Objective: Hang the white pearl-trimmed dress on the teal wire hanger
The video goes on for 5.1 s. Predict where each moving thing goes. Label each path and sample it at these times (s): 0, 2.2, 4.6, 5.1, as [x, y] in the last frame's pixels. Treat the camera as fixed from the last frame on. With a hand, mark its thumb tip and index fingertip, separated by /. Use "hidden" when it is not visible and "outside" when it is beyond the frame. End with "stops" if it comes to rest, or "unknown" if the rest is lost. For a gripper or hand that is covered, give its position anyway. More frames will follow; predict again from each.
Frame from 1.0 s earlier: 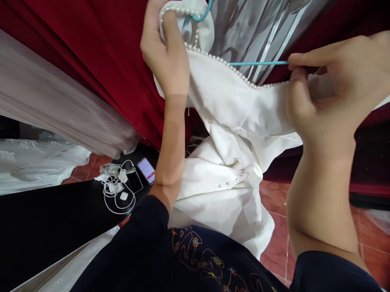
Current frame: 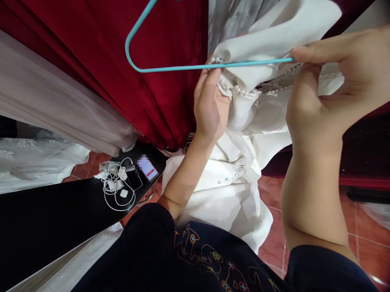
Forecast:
white pearl-trimmed dress: [232, 154] [234, 155] [247, 144] [239, 146]
teal wire hanger: [256, 62] [302, 47] [296, 46] [266, 53]
right hand: [310, 73]/[288, 54] [358, 47]/[341, 56] unknown

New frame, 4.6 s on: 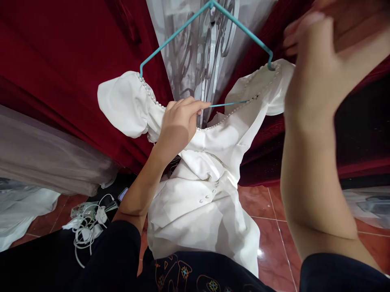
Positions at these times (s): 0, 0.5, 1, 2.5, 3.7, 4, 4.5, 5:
white pearl-trimmed dress: [207, 166] [201, 169] [200, 168] [203, 176] [201, 173] [203, 175] [206, 169] [209, 171]
teal wire hanger: [214, 105] [200, 109] [203, 105] [217, 104] [220, 106] [220, 105] [219, 107] [214, 106]
left hand: [191, 112]/[211, 109] [164, 95]/[147, 70] [119, 102]/[126, 100] [176, 115]/[189, 116] unknown
right hand: [287, 46]/[289, 44] [218, 118]/[207, 106] [219, 110]/[212, 107] [263, 115]/[257, 107] [238, 108]/[228, 112] [238, 108]/[227, 108] [328, 100]/[334, 113] [304, 43]/[316, 57]

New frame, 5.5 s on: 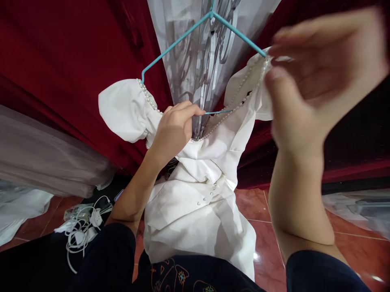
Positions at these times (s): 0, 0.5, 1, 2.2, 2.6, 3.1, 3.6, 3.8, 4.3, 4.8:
teal wire hanger: [210, 113] [203, 112] [202, 109] [206, 107] [215, 105] [215, 109] [218, 111] [217, 110] [217, 109] [213, 110]
left hand: [188, 118]/[204, 119] [173, 106]/[170, 87] [127, 102]/[132, 106] [159, 118]/[173, 115] [168, 117]/[184, 112] [151, 136]/[149, 131] [131, 48]/[134, 53] [166, 73]/[168, 74] [189, 118]/[210, 115] [186, 119]/[207, 115]
right hand: [263, 83]/[268, 49] [214, 121]/[206, 109] [210, 122]/[207, 109] [317, 64]/[313, 55] [242, 115]/[235, 113] [241, 103]/[239, 115] [239, 106]/[238, 117] [239, 105]/[238, 116] [302, 111]/[321, 108] unknown

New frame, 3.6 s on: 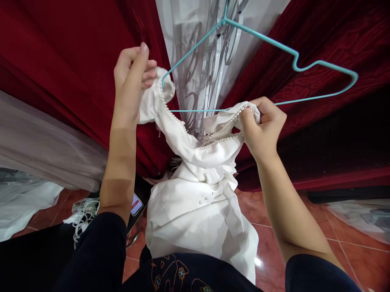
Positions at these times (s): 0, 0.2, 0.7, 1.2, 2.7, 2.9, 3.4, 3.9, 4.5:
teal wire hanger: [222, 110] [221, 110] [222, 109] [218, 110] [211, 111] [211, 110] [205, 109] [214, 111] [208, 109]
left hand: [141, 50]/[143, 55] [173, 73]/[174, 74] [194, 117]/[215, 114] [191, 117]/[212, 115] [135, 83]/[133, 98] [134, 88]/[131, 105] [161, 120]/[169, 117] [187, 116]/[203, 114] [182, 114]/[196, 112]
right hand: [243, 105]/[242, 116] [244, 105]/[242, 115] [309, 112]/[329, 109] unknown

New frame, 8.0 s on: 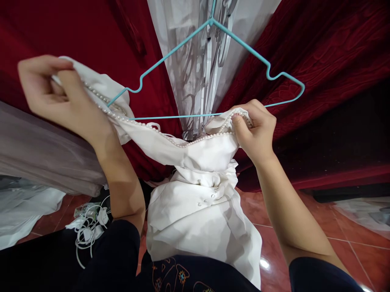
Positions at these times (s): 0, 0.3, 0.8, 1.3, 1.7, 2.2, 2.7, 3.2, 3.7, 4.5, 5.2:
teal wire hanger: [208, 114] [212, 113] [216, 113] [216, 113] [213, 114] [201, 112] [200, 110] [199, 110] [205, 112] [212, 108] [214, 110]
right hand: [233, 114]/[226, 116] [235, 113]/[228, 116] [233, 117]/[226, 114] [346, 72]/[362, 79] [274, 52]/[290, 38] [214, 123]/[206, 112] [217, 120]/[206, 114] [218, 119]/[207, 113] [228, 116]/[219, 106] [273, 116]/[268, 111] [234, 108]/[228, 112]

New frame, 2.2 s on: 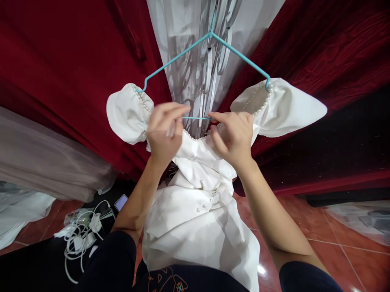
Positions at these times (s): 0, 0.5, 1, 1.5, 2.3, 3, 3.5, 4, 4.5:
teal wire hanger: [201, 118] [200, 116] [199, 116] [205, 118] [212, 115] [213, 117] [212, 117] [213, 117] [216, 119]
left hand: [179, 116]/[189, 111] [126, 96]/[129, 92] [148, 134]/[152, 132] [171, 124]/[183, 122] [168, 123]/[185, 118] [155, 137]/[161, 128] [104, 78]/[107, 83] [190, 109]/[199, 106] [196, 122]/[210, 124]
right hand: [214, 130]/[206, 119] [216, 126]/[206, 120] [218, 125]/[207, 120] [227, 123]/[219, 114] [270, 123]/[265, 119] [234, 116]/[227, 119] [232, 118]/[226, 120] [233, 118]/[226, 121] [296, 120]/[317, 117]

